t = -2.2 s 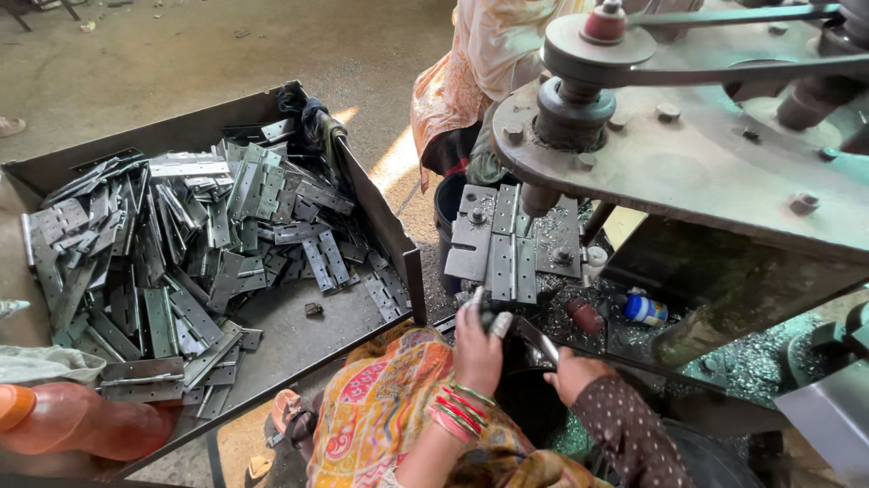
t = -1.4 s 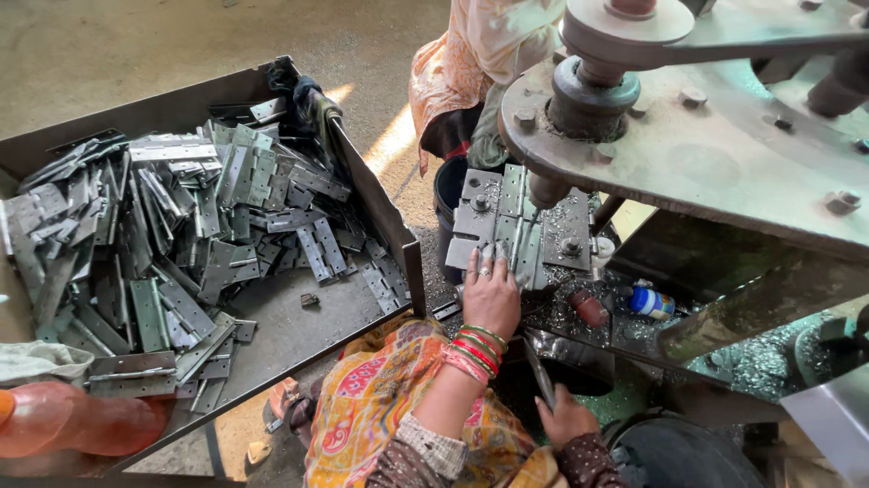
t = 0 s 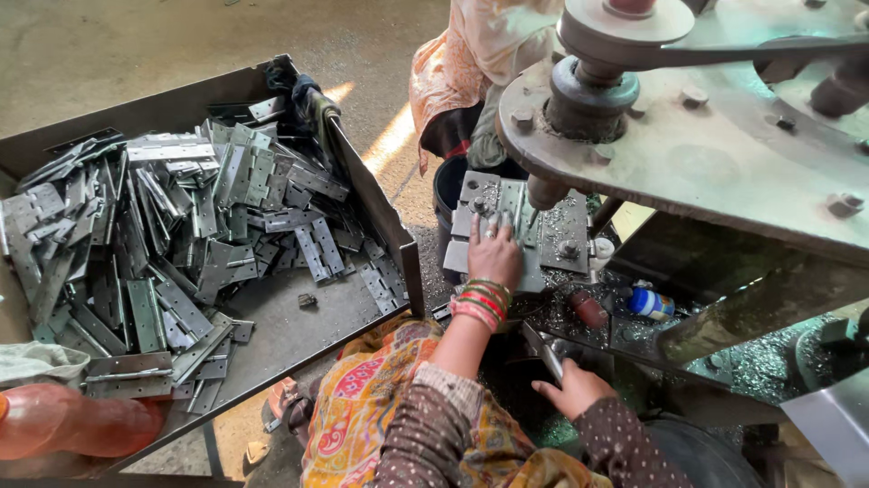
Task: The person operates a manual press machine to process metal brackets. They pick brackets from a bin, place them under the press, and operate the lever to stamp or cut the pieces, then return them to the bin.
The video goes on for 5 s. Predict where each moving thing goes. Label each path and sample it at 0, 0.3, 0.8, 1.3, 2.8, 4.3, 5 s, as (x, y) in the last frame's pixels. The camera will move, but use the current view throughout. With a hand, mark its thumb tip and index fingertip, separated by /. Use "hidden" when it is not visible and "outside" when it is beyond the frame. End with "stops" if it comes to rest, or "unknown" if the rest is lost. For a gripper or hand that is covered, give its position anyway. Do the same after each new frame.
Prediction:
metal press lever: (547, 358) (537, 382) (543, 354) (542, 359) (539, 375) (545, 374) (569, 379)
steel hinge bracket: (517, 214) (514, 206) (518, 265) (512, 251) (515, 252) (517, 228) (512, 209)
left hand: (513, 247)/(514, 241) (511, 237)/(507, 239) (517, 308)/(511, 295) (531, 261)/(517, 263) (515, 281)/(504, 270) (514, 266)/(507, 255) (475, 281)/(473, 258)
right hand: (541, 389)/(570, 382) (531, 405)/(553, 393) (553, 363)/(577, 345) (553, 365)/(575, 350) (531, 393)/(556, 379) (537, 395)/(563, 384) (558, 394)/(580, 392)

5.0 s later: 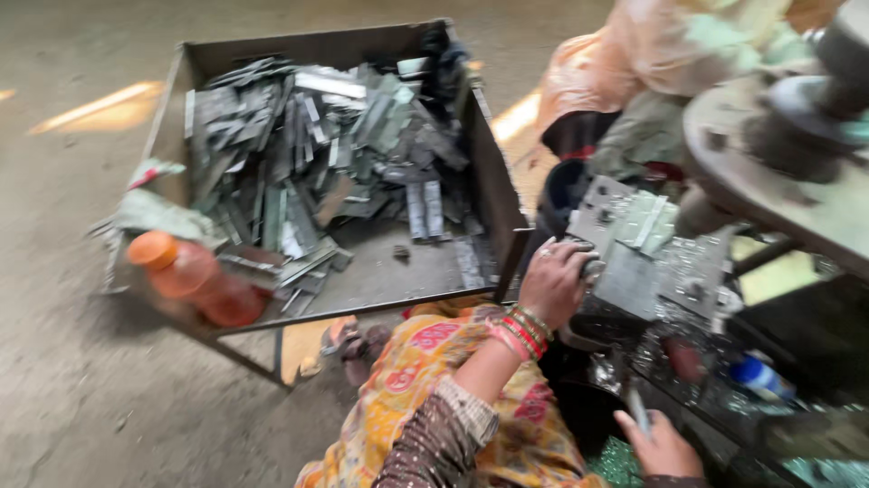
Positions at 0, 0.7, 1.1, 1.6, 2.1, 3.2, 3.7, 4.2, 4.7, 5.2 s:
metal press lever: (637, 409) (623, 401) (620, 400) (612, 386) (607, 383) (609, 385) (596, 400) (602, 398) (603, 390) (611, 381)
steel hinge bracket: (425, 210) (425, 210) (425, 212) (506, 241) (606, 276) (614, 271) (616, 253) (625, 240) (630, 233) (630, 224)
left hand: (585, 279)/(591, 256) (420, 214)/(389, 205) (421, 212)/(410, 219) (482, 252)/(487, 234) (608, 309)/(621, 281) (606, 301)/(605, 282) (610, 278)/(607, 262) (615, 266)/(615, 258) (616, 270)/(617, 257) (619, 248)/(618, 244)
right hand: (621, 419)/(643, 426) (600, 415)/(622, 418) (600, 415)/(621, 413) (600, 410)/(628, 406) (592, 402)/(621, 400) (593, 409)/(626, 408) (579, 416)/(608, 413) (585, 412)/(609, 416) (585, 408)/(617, 404) (591, 404)/(620, 409)

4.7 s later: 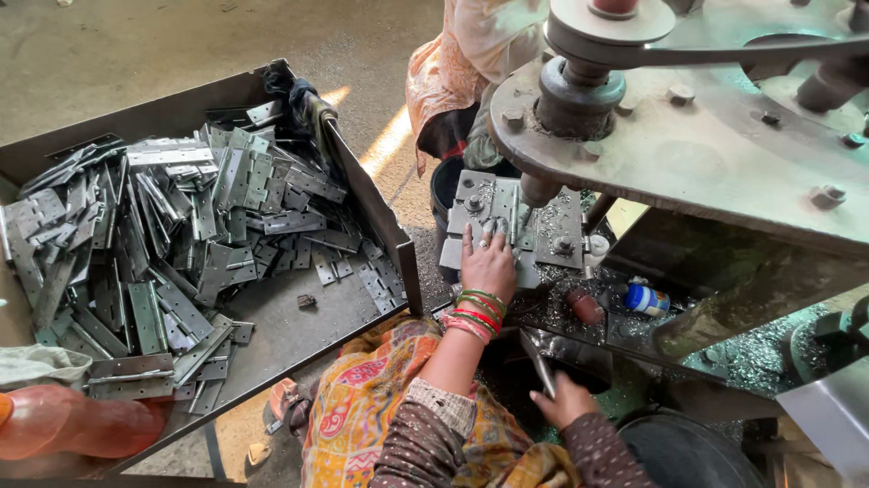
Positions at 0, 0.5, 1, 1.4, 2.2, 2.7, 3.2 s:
metal press lever: (540, 367) (543, 357) (543, 347) (541, 348) (535, 349) (538, 343) (538, 367)
steel hinge bracket: (513, 216) (512, 207) (507, 214) (519, 288) (494, 253) (511, 256) (505, 248)
left hand: (505, 256)/(504, 244) (502, 234)/(502, 231) (501, 248)/(498, 239) (515, 308)/(512, 300) (510, 265)/(498, 256) (516, 280)/(503, 263) (510, 271)/(497, 263)
right hand: (530, 391)/(556, 375) (531, 386)/(559, 379) (536, 363)/(562, 357) (546, 349)/(567, 342) (545, 349)/(563, 343) (548, 354)/(566, 347) (531, 390)/(556, 374)

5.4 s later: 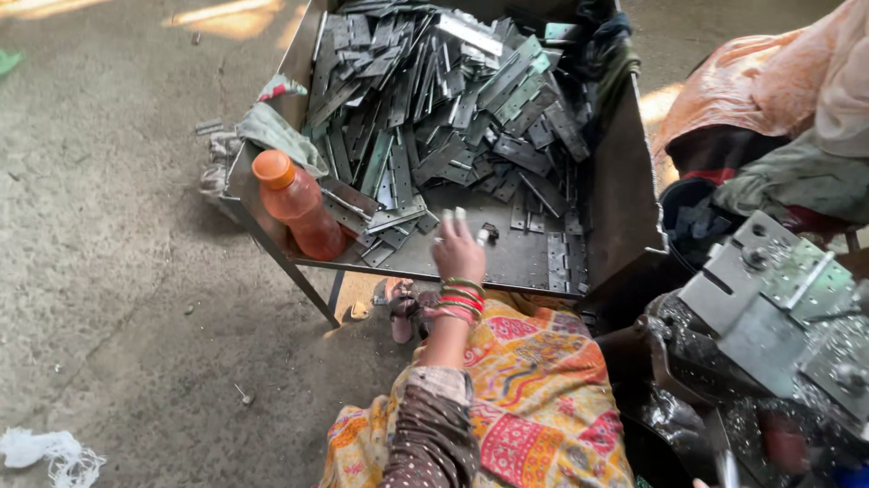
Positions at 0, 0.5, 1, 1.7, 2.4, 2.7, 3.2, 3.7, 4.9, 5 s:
metal press lever: hidden hidden (719, 459) (704, 438) (674, 451) (707, 435) (698, 433) (687, 444) (740, 446) (742, 449)
steel hinge bracket: (807, 282) (807, 282) (807, 282) (807, 282) (820, 263) (837, 249) hidden hidden hidden hidden
steel hinge bracket: (401, 176) (390, 154) (456, 194) (826, 354) (837, 340) (850, 326) (847, 316) (852, 304) outside outside
left hand: (483, 234)/(457, 209) (408, 184)/(398, 167) (445, 207)/(436, 188) (731, 363)/(725, 322) (751, 354)/(744, 336) (771, 348)/(757, 330) (760, 329)/(752, 317) (772, 325)/(762, 317) (777, 384)/(788, 373) (784, 358)/(781, 335)

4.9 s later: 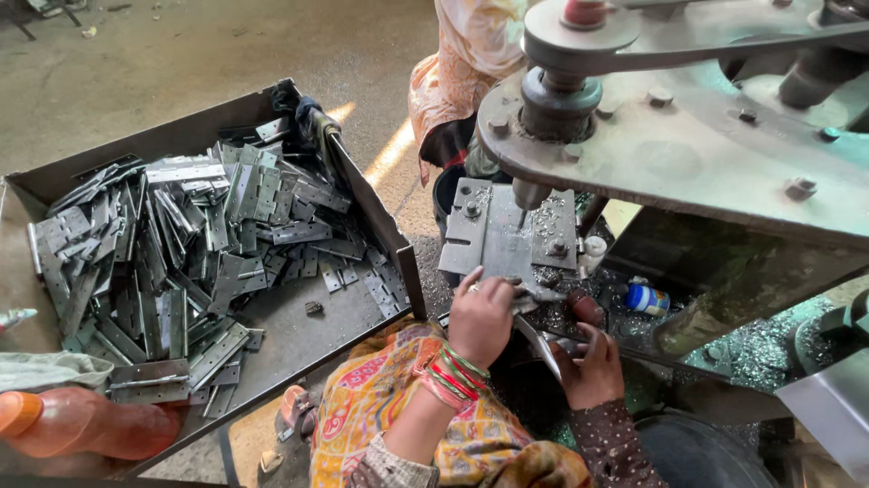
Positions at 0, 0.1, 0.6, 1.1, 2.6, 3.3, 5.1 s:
metal press lever: (542, 348) (545, 349) (543, 342) (547, 343) (548, 351) (543, 373) hidden
steel hinge bracket: (530, 291) (510, 272) (491, 244) (512, 258) (514, 231) (513, 214) (463, 217)
left hand: (511, 295)/(510, 284) (507, 274)/(495, 261) (517, 261)/(504, 236) (518, 285)/(503, 265) (513, 250)/(502, 242) (512, 251)/(506, 242) (182, 348)/(173, 345)
right hand: (554, 341)/(582, 320) (554, 343)/(583, 321) (555, 341)/(581, 323) (557, 342)/(579, 325) (539, 378)/(565, 362) (537, 393)/(560, 376) unknown

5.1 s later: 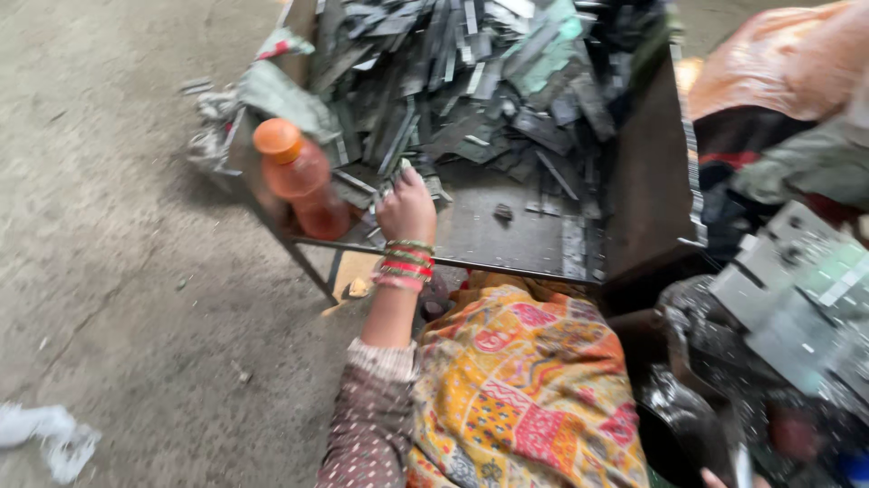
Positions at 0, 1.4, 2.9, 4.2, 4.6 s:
metal press lever: hidden (721, 432) (695, 434) (737, 439) (775, 449)
steel hinge bracket: (835, 274) outside hidden hidden hidden
steel hinge bracket: (361, 188) outside outside outside outside
left hand: (410, 182)/(404, 172) (801, 355)/(791, 336) (804, 342)/(807, 314) (813, 331)/(807, 316) (826, 399)/(826, 385)

